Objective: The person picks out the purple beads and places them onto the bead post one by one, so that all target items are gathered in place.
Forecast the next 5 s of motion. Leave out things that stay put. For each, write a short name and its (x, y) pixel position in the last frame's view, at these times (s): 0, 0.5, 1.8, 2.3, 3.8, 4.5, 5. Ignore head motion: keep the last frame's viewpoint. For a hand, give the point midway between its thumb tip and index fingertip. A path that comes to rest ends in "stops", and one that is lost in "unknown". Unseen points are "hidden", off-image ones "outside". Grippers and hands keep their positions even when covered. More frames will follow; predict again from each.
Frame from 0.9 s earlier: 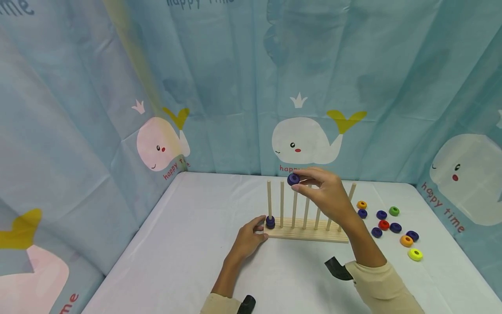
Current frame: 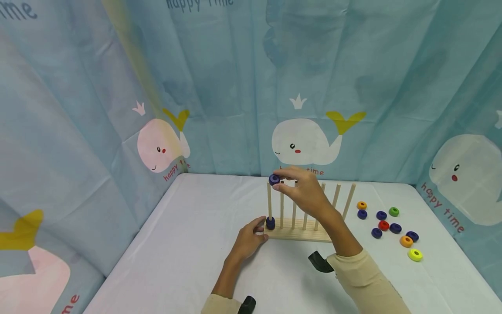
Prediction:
purple bead: (275, 180) (270, 181) (270, 216) stops
right hand: (269, 181) (266, 183) (276, 179) (298, 180) (375, 191) (393, 197) (402, 205)

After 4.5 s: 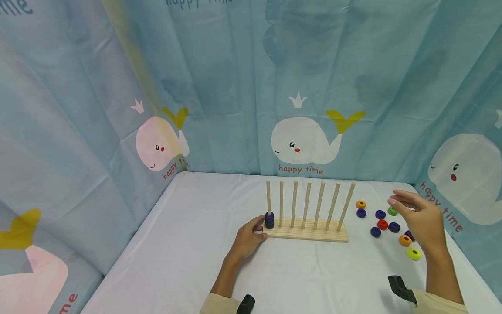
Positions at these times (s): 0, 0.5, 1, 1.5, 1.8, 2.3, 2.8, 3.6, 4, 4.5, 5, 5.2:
purple bead: (409, 235) (409, 235) (409, 235) (409, 235) (409, 235) (410, 234) (410, 234) (408, 221) (399, 208) (388, 199) (380, 188) (374, 183)
right hand: (392, 197) (401, 204) (409, 212) (414, 222) (413, 228) (416, 232) (415, 234) (410, 220) (398, 208) (389, 199) (380, 189) (373, 184)

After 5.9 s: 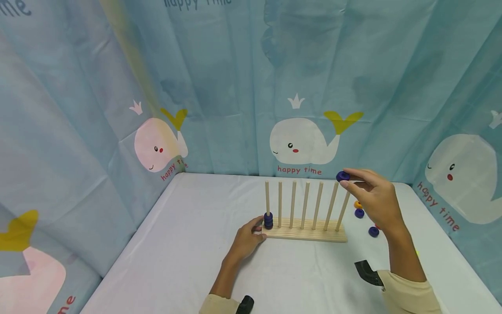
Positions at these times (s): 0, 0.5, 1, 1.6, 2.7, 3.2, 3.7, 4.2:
purple bead: (343, 177) (327, 176) (309, 176) (288, 176) (268, 181) (267, 179) (268, 212) (268, 212)
right hand: (341, 180) (325, 179) (306, 178) (284, 178) (263, 182) (262, 181) (266, 180) (285, 179)

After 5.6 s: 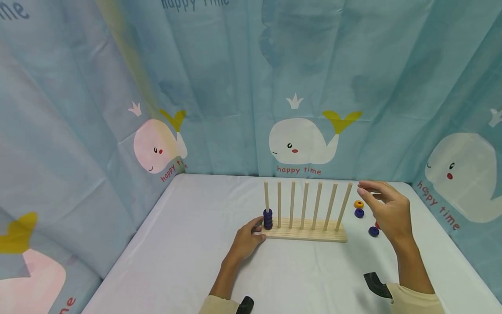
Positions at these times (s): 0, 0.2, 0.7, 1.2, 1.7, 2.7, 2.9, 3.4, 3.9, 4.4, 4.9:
purple bead: (391, 226) (391, 226) (391, 226) (391, 226) (391, 226) (391, 226) (392, 225) (391, 226) (392, 222) (389, 208) (383, 198)
right hand: (359, 189) (363, 190) (374, 192) (384, 197) (389, 205) (390, 221) (390, 223) (390, 225) (391, 220) (388, 207) (383, 197)

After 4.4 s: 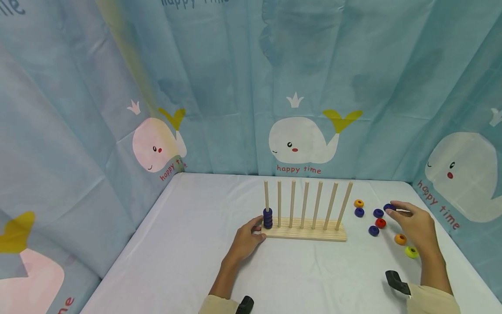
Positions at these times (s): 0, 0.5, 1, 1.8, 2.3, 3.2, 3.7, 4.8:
purple bead: (390, 208) (384, 198) (377, 189) (363, 182) (351, 177) (313, 178) (297, 180) (271, 181)
right hand: (388, 207) (383, 197) (376, 189) (363, 184) (350, 179) (310, 180) (293, 183) (267, 183)

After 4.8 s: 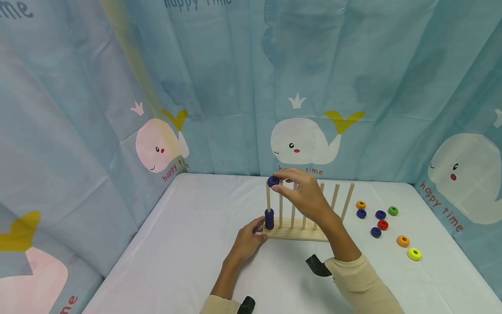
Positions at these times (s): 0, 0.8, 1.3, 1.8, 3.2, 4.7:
purple bead: (273, 181) (268, 180) (269, 207) stops
right hand: (269, 184) (263, 181) (264, 181) (276, 179) (352, 186) (377, 195)

